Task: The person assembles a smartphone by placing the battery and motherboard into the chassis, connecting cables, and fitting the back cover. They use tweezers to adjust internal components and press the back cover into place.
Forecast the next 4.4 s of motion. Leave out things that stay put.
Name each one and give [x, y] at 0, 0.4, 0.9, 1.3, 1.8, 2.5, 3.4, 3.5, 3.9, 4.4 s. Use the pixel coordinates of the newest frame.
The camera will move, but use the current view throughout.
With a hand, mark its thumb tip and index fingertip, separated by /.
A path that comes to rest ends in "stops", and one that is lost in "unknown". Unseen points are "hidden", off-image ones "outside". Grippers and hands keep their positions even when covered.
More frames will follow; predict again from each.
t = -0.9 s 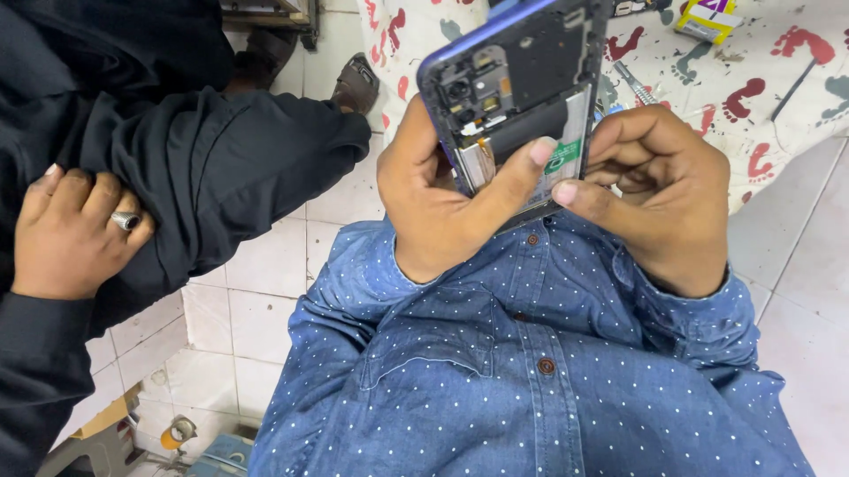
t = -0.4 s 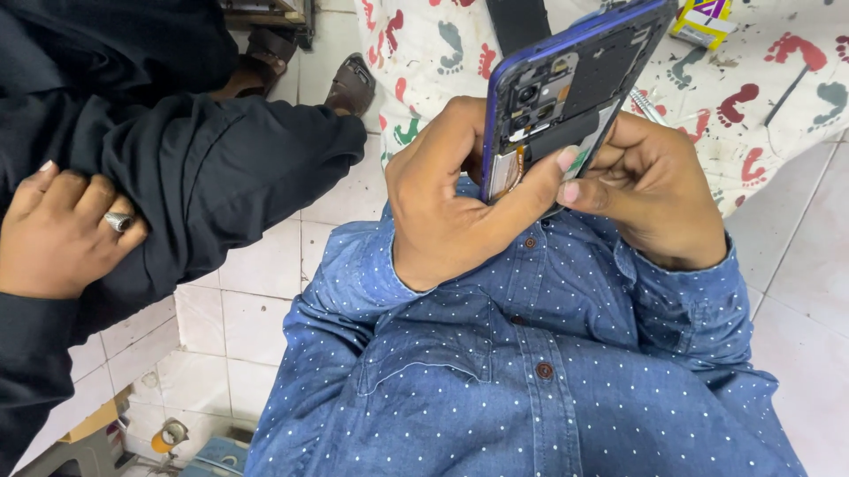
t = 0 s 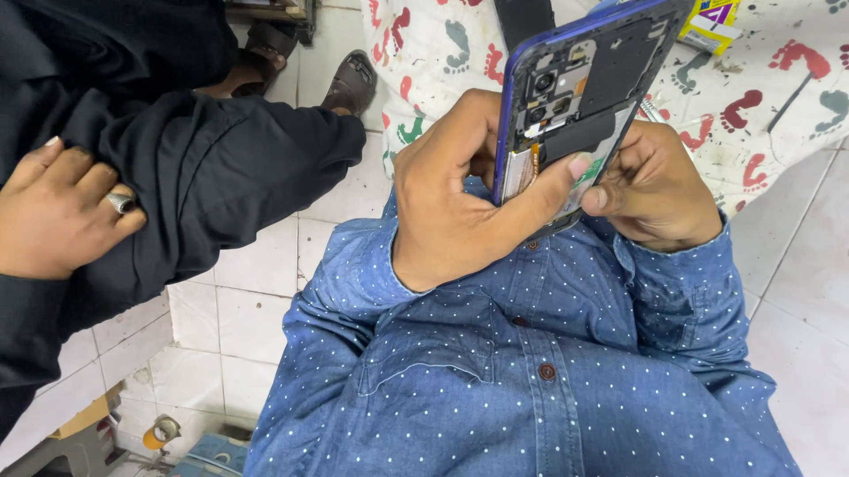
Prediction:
blue-framed smartphone with open back: [578, 117] [587, 121] [602, 137] [542, 89] [490, 131] [475, 137] [506, 145] [488, 145] [483, 149] [476, 153]
left hand: [569, 163]/[523, 150] [570, 165]/[534, 138] [575, 181]/[557, 137] [603, 177]/[522, 56] [211, 179]/[197, 174] [159, 195]/[143, 207] [489, 164]/[491, 128] [481, 150]/[480, 126] [475, 148]/[471, 141] [474, 157]/[465, 141]
right hand: [589, 197]/[565, 145] [605, 188]/[587, 159] [615, 201]/[599, 181] [592, 184]/[611, 161] [550, 233]/[577, 199] [516, 278]/[543, 227] [524, 149]/[528, 133] [511, 149]/[515, 133] [491, 152]/[495, 139] [492, 160]/[498, 144]

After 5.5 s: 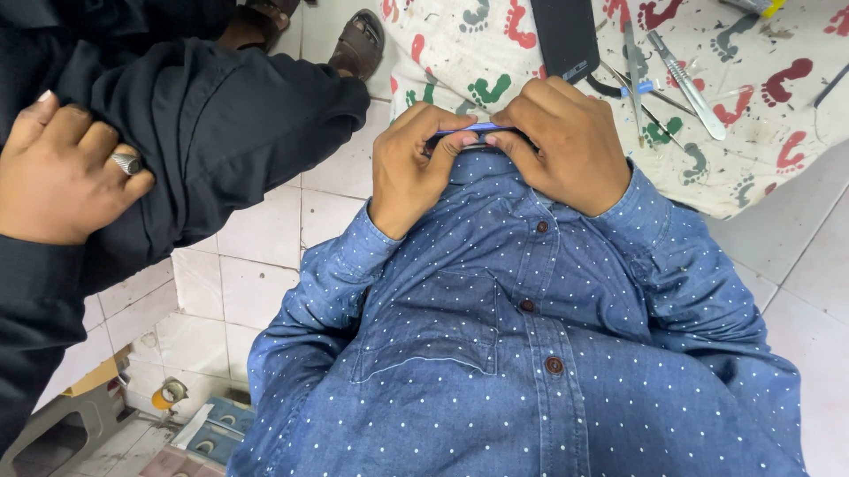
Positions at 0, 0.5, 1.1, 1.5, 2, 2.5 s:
blue-framed smartphone with open back: [480, 133] [471, 131] [496, 134] [502, 136] [515, 137] [511, 135]
left hand: [471, 135]/[465, 119] [450, 135]/[449, 121] [480, 143]/[483, 117] [495, 142]/[497, 124] stops
right hand: [491, 143]/[503, 126] [488, 141]/[505, 124] [514, 148]/[532, 119] [515, 146]/[528, 125] [533, 144]/[545, 123] [529, 145]/[535, 124]

